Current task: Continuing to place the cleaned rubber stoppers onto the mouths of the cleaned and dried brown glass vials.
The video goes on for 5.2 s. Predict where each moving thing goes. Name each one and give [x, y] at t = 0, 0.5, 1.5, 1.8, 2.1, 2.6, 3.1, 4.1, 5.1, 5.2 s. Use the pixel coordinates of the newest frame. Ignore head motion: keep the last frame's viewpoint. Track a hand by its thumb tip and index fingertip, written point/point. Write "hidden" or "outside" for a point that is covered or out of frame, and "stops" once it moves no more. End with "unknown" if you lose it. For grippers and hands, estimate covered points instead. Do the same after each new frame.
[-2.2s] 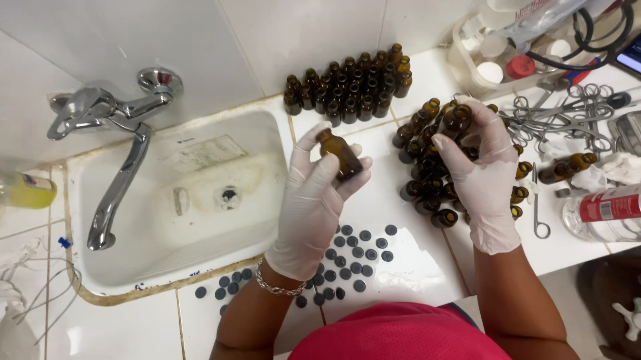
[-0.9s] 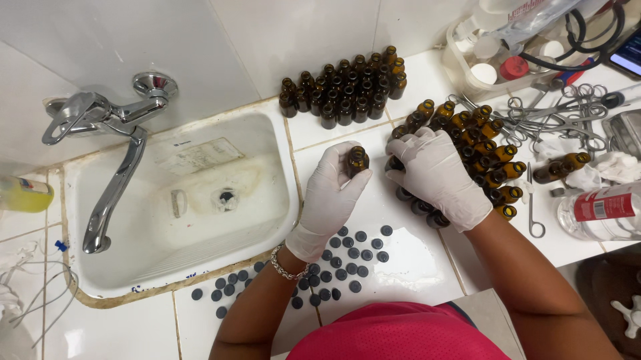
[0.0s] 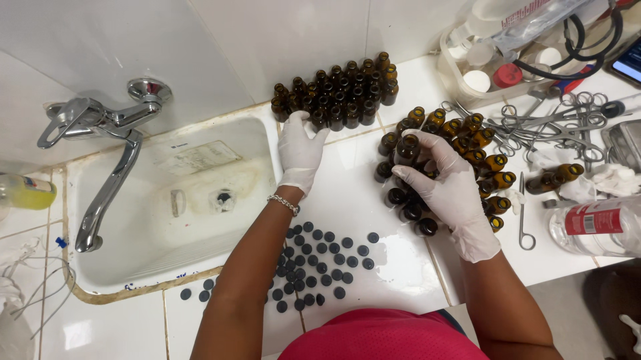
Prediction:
brown glass vial: [407, 150] [433, 138] [379, 157] [379, 154] [376, 153] [374, 155] [393, 150] [430, 137] [373, 184] [370, 191]
brown glass vial: [319, 119] [317, 136] [340, 188] [341, 189] [341, 188] [339, 187] [322, 177] [299, 171] [291, 167] [281, 156]
left hand: [327, 132]/[308, 117] [331, 141]/[317, 126] [351, 195]/[343, 162] [351, 197]/[344, 163] [353, 196]/[344, 165] [353, 192]/[344, 160] [335, 182]/[324, 149] [279, 167]/[291, 156] [271, 161]/[280, 148] [262, 152]/[270, 139]
right hand: [393, 172]/[408, 137] [415, 153]/[434, 127] [388, 163]/[367, 146] [389, 157]/[362, 154] [380, 154]/[356, 155] [377, 154]/[352, 155] [379, 155]/[396, 137] [405, 149]/[433, 129] [367, 198]/[365, 174] [363, 204]/[364, 184]

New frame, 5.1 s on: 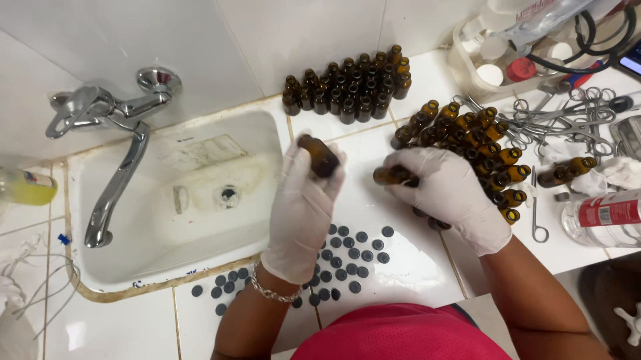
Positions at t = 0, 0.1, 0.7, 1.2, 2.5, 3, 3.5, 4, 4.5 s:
brown glass vial: [393, 176] [388, 184] stops
brown glass vial: [319, 156] [310, 145] [301, 145] [307, 151] [469, 311] [427, 226] [402, 174] [385, 139] [350, 142]
brown glass vial: [348, 111] [348, 111] [348, 111] [348, 111] [348, 111] [351, 108] [348, 114] [345, 158] [326, 168]
left hand: [300, 150]/[307, 137] [290, 140]/[297, 128] [280, 142]/[287, 130] [287, 150]/[291, 136] [349, 120]/[339, 97] [358, 120]/[345, 99] [354, 122]/[350, 101] [355, 166]/[350, 127] [337, 177]/[328, 137]
right hand: [389, 190]/[387, 165] [383, 196]/[384, 176] [386, 192]/[389, 179] [407, 158]/[410, 139] [447, 310]/[445, 272] unknown

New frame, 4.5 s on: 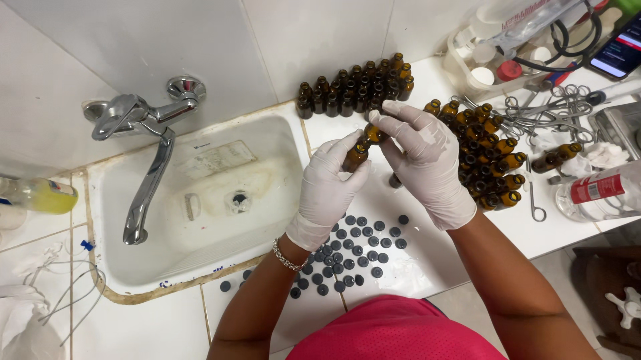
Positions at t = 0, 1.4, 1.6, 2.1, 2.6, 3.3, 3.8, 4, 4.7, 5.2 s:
brown glass vial: [381, 130] [384, 123] [392, 123] [482, 96] [446, 78] hidden hidden hidden [450, 91] [450, 91]
brown glass vial: [357, 156] [360, 151] [362, 149] [309, 107] [327, 119] [337, 121] [347, 136] [344, 137] [343, 113] [346, 119]
brown glass vial: [406, 88] [406, 88] [406, 88] [406, 88] [406, 88] [406, 88] [413, 87] [427, 73] [420, 100] [413, 119]
left hand: [367, 163]/[358, 128] [372, 156]/[368, 126] [371, 154]/[366, 123] [308, 109]/[308, 95] [326, 123]/[326, 106] [334, 119]/[330, 103] [339, 127]/[336, 107] [334, 127]/[332, 108] [339, 114]/[340, 104] [348, 119]/[348, 108]
right hand: [384, 131]/[374, 117] [388, 126]/[368, 120] [386, 125]/[392, 107] [469, 104]/[498, 82] [441, 90]/[438, 78] [418, 87]/[412, 67] [412, 87]/[419, 78] [436, 66]/[447, 65] [437, 88]/[421, 85] [417, 119]/[420, 97]

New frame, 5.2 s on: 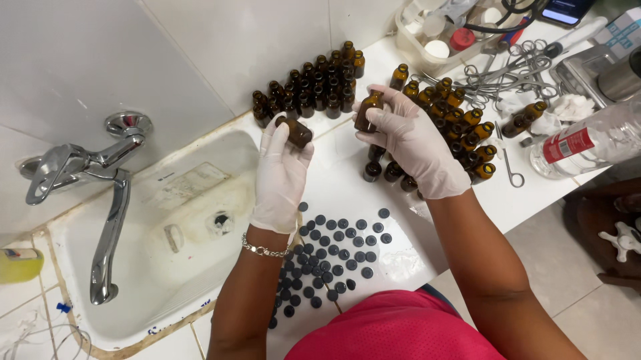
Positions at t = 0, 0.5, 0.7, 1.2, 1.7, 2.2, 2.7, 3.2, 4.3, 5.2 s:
brown glass vial: [294, 131] [313, 140] [310, 141] [317, 141] [313, 139] [314, 137] [320, 140] hidden [354, 163] [355, 169]
brown glass vial: [370, 112] [355, 143] [346, 148] [341, 154] [338, 154] [338, 155] [340, 157] [344, 161] [431, 85] [409, 108]
left hand: [295, 131]/[294, 119] [321, 143]/[318, 115] [319, 148]/[324, 120] [313, 146]/[317, 122] [312, 142]/[323, 123] [316, 140]/[329, 126] [325, 138]/[333, 128] [333, 142]/[338, 133] [348, 172]/[351, 144] [338, 117]/[322, 109]
right hand: [369, 116]/[369, 90] [347, 161]/[348, 128] [338, 163]/[339, 131] [333, 167]/[333, 136] [332, 167]/[332, 137] [329, 169]/[330, 138] [328, 170]/[329, 140] [326, 169]/[327, 141] [433, 89]/[453, 72] [411, 116]/[427, 95]

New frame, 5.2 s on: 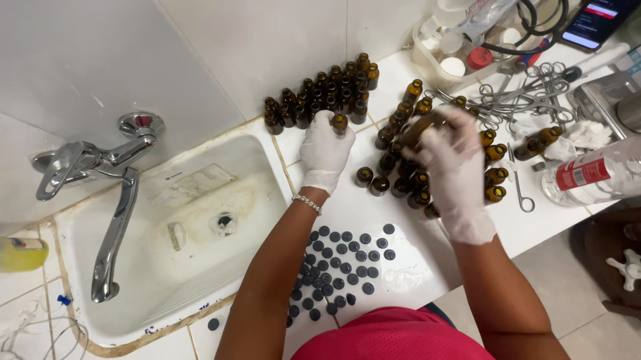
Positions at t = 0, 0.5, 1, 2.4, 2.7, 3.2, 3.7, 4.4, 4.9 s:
brown glass vial: [423, 130] [430, 136] [401, 136] [350, 165] [336, 174] [337, 170] [336, 175] [333, 176] [387, 115]
brown glass vial: [339, 125] [259, 183] [295, 188] [325, 205] [321, 207] [321, 209] [322, 212] [321, 213] [286, 211]
left hand: [349, 128]/[333, 119] [280, 173]/[263, 161] [310, 185]/[286, 164] [338, 200]/[317, 174] [338, 201]/[314, 175] [337, 200]/[314, 176] [337, 202]/[315, 177] [334, 200]/[311, 175] [266, 203]/[264, 187]
right hand: [423, 135]/[440, 115] [425, 141]/[438, 119] [403, 141]/[415, 118] [341, 176]/[340, 145] [335, 176]/[327, 174] [338, 174]/[324, 180] [338, 179]/[321, 184] [327, 181]/[321, 181] [383, 122]/[386, 83]

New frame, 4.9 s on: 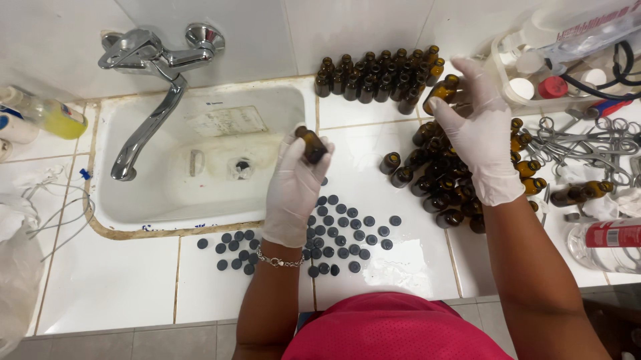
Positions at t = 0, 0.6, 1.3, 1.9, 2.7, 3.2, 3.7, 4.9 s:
brown glass vial: [442, 95] [399, 135] [398, 134] [398, 134] [398, 134] [398, 134] hidden hidden
brown glass vial: [311, 144] [313, 141] [295, 120] [354, 122] [360, 122] [361, 113] [376, 118] [385, 115]
brown glass vial: [409, 101] [409, 101] [409, 101] [413, 97] [476, 56] [427, 118] [399, 131] [405, 136]
left hand: [293, 139]/[296, 127] [311, 143]/[315, 135] [290, 117]/[298, 118] [337, 102]/[339, 99] [358, 112]/[357, 104] [371, 120]/[361, 92] [378, 128]/[383, 95] [388, 120]/[407, 101]
right hand: [434, 103]/[453, 63] [398, 147]/[402, 131] [422, 104]/[422, 89] [412, 108]/[412, 92] [464, 55]/[470, 46] [406, 131]/[414, 109] [385, 144]/[393, 107] [391, 148]/[399, 112]

